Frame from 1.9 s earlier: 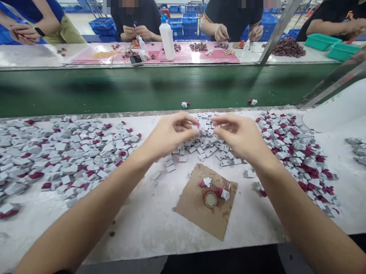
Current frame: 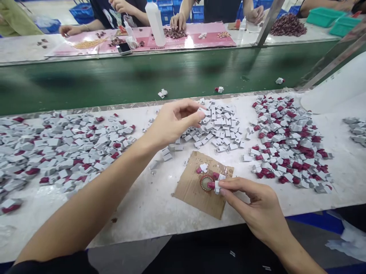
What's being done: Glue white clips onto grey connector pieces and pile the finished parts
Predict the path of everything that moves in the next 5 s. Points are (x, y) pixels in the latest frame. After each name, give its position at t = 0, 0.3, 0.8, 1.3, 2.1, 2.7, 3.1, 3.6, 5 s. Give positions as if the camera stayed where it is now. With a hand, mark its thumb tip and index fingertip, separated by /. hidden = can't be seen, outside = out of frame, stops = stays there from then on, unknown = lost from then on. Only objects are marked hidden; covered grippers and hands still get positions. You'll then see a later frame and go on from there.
grey and maroon connector piece: (215, 186) (220, 182) (246, 147) (236, 148) (184, 88) (165, 88) (146, 89) (108, 91) (108, 91)
grey and maroon connector piece: (219, 90) (219, 90) (219, 90) (219, 90) (192, 76) (252, 119) (240, 161) (216, 183) (256, 140)
small white clip: (202, 111) (193, 122) (227, 146) (226, 147) hidden hidden hidden hidden hidden
small white clip: hidden hidden hidden hidden hidden hidden (198, 95) (193, 117) (232, 138)
left hand: (204, 114)/(205, 115) (198, 126)/(196, 122) (237, 157)/(233, 147) (236, 158)/(231, 150) (185, 94)/(181, 89) (202, 102)/(204, 103) (201, 100)/(200, 98) (195, 119)/(197, 118) (241, 143)/(234, 138)
right hand: (221, 189)/(218, 187) (225, 186)/(224, 183) (249, 149)/(249, 146) (237, 152)/(239, 148) (192, 82)/(194, 82) (252, 123)/(253, 118) (240, 165)/(238, 161) (223, 189)/(217, 190) (249, 142)/(251, 135)

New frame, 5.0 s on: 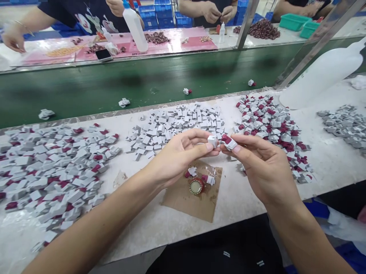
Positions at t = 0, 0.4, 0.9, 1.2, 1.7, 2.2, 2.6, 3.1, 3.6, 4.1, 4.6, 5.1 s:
grey and maroon connector piece: (229, 142) (225, 147) (168, 107) (145, 87) (81, 105) stops
grey and maroon connector piece: (187, 91) (187, 91) (187, 91) (161, 92) (213, 113) (216, 166) (202, 185) (197, 189) (222, 147) (215, 146) (188, 139) (157, 90)
grey and maroon connector piece: (251, 83) (251, 83) (251, 83) (251, 83) (251, 83) (251, 83) (251, 83) (251, 83) (251, 83) (251, 83) (251, 83) (174, 93)
small white clip: hidden hidden hidden hidden hidden (179, 122) (185, 154) (188, 150) (214, 145) (214, 144) (199, 141) hidden
left hand: (221, 145)/(215, 140) (224, 151)/(220, 145) (178, 120)/(180, 115) (150, 98)/(146, 92) (171, 104)/(172, 99) (176, 128)/(181, 125) (190, 155)/(190, 153) (195, 156)/(192, 149) (220, 152)/(216, 143) (221, 151)/(217, 142) (205, 144)/(206, 142) (163, 101)/(160, 96)
right hand: (230, 144)/(231, 137) (225, 149)/(227, 142) (192, 114)/(187, 106) (163, 95)/(159, 90) (220, 121)/(219, 121) (224, 167)/(220, 163) (214, 187)/(209, 183) (209, 188)/(204, 184) (231, 145)/(228, 139) (224, 147)/(221, 142) (207, 143)/(207, 139) (174, 95)/(168, 89)

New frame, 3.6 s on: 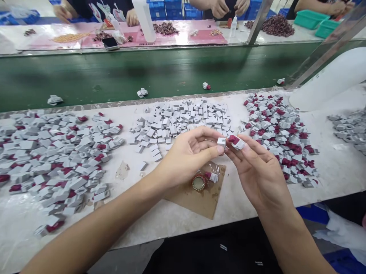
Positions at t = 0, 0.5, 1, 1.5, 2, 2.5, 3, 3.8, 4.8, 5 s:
grey and maroon connector piece: (236, 142) (229, 141) (199, 131) (164, 82) (173, 82) stops
grey and maroon connector piece: (206, 86) (206, 86) (206, 86) (180, 85) (241, 118) (244, 154) (211, 186) (242, 146) (212, 125) (187, 84)
small white clip: (221, 142) (221, 140) (206, 137) hidden hidden hidden hidden hidden hidden hidden
small white clip: hidden hidden hidden hidden hidden (169, 108) (182, 152) (220, 142) (206, 126) hidden
left hand: (228, 149)/(224, 139) (228, 147)/(225, 139) (212, 140)/(214, 137) (169, 94)/(167, 89) (177, 104)/(182, 99) (172, 110)/(170, 109) (188, 157)/(187, 153) (230, 151)/(226, 142) (210, 129)/(209, 127) (189, 94)/(187, 91)
right hand: (240, 142)/(236, 136) (232, 144)/(228, 139) (214, 139)/(215, 135) (180, 88)/(175, 82) (242, 121)/(243, 121) (245, 160)/(243, 153) (215, 188)/(210, 181) (240, 146)/(237, 140) (211, 129)/(211, 122) (210, 95)/(205, 85)

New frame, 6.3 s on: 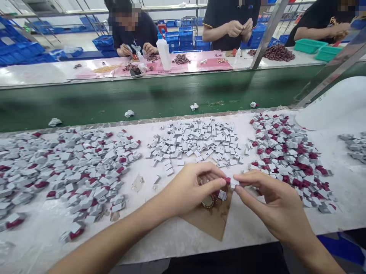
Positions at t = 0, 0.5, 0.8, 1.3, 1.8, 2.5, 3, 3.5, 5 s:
grey and maroon connector piece: (232, 182) (226, 200) (219, 205) (223, 200) (257, 176) (242, 173) (197, 108) (207, 107) (138, 118)
grey and maroon connector piece: (253, 105) (253, 105) (253, 105) (253, 105) (253, 105) (253, 105) (253, 105) (227, 104) (218, 204)
small white clip: hidden hidden (209, 150) (201, 159) (217, 155) (226, 166) hidden hidden hidden
left hand: (224, 176)/(225, 178) (209, 144)/(211, 143) (214, 153)/(214, 148) (207, 163)/(207, 160) (225, 163)/(219, 154) (236, 175)/(229, 168) (198, 114)/(196, 111) (205, 112)/(206, 107) (190, 184)/(197, 180)
right hand: (238, 185)/(233, 180) (232, 202)/(227, 196) (225, 209)/(219, 206) (228, 200)/(225, 195) (249, 169)/(250, 163) (236, 172)/(237, 167) (213, 113)/(207, 104) (231, 112)/(233, 111) (223, 208)/(219, 210)

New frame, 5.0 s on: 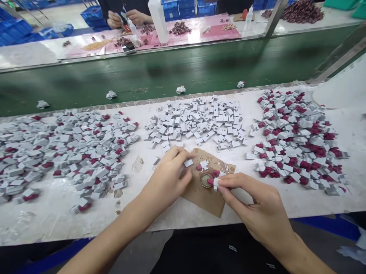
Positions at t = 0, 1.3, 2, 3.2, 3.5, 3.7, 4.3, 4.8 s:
grey and maroon connector piece: (214, 183) (243, 148) (193, 74) (190, 77) stops
grey and maroon connector piece: (241, 84) (241, 84) hidden (243, 160) (235, 174) (221, 179) (229, 173) (251, 139)
small white clip: (188, 163) (227, 149) hidden hidden hidden hidden hidden hidden
small white clip: hidden hidden hidden hidden (213, 99) (203, 117) (208, 145) (230, 139)
left hand: (188, 165)/(195, 161) (236, 156)/(233, 149) (194, 87)/(194, 84) (211, 104)/(211, 103) (215, 103)/(215, 100) (210, 121)/(209, 118) (215, 145)/(214, 143) (235, 141)/(232, 138)
right hand: (221, 187)/(217, 189) (242, 151)/(233, 143) (209, 81)/(205, 80) (247, 155)/(239, 155) (238, 179)/(230, 169) (228, 186)/(219, 176) (232, 173)/(228, 164) (253, 140)/(252, 131)

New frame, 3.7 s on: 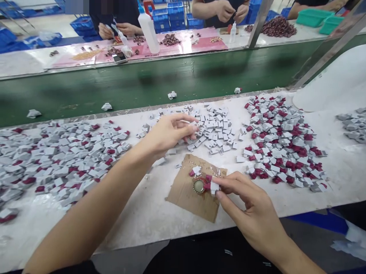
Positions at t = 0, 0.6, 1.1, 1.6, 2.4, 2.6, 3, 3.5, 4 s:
grey and maroon connector piece: (211, 185) (217, 178) (236, 145) (232, 147) (223, 151) (210, 136) (173, 88) (178, 89) (185, 89)
grey and maroon connector piece: (237, 91) (237, 91) (237, 91) (237, 91) (237, 91) (237, 91) (186, 96) (249, 124) (240, 174)
small white clip: (194, 124) (199, 151) (219, 145) (219, 145) (217, 148) (205, 135) hidden hidden hidden
left hand: (200, 128)/(200, 125) (205, 151)/(204, 149) (223, 147)/(221, 144) (226, 150)/(219, 145) (215, 152)/(226, 149) (204, 138)/(208, 135) (174, 96)/(173, 91) (200, 101)/(200, 93) (203, 101)/(206, 101)
right hand: (219, 191)/(210, 182) (222, 178)/(217, 170) (239, 146)/(238, 137) (235, 148)/(233, 138) (229, 156)/(223, 147) (215, 137)/(209, 126) (189, 97)/(182, 90) (247, 119)/(246, 120) (246, 171)/(238, 164)

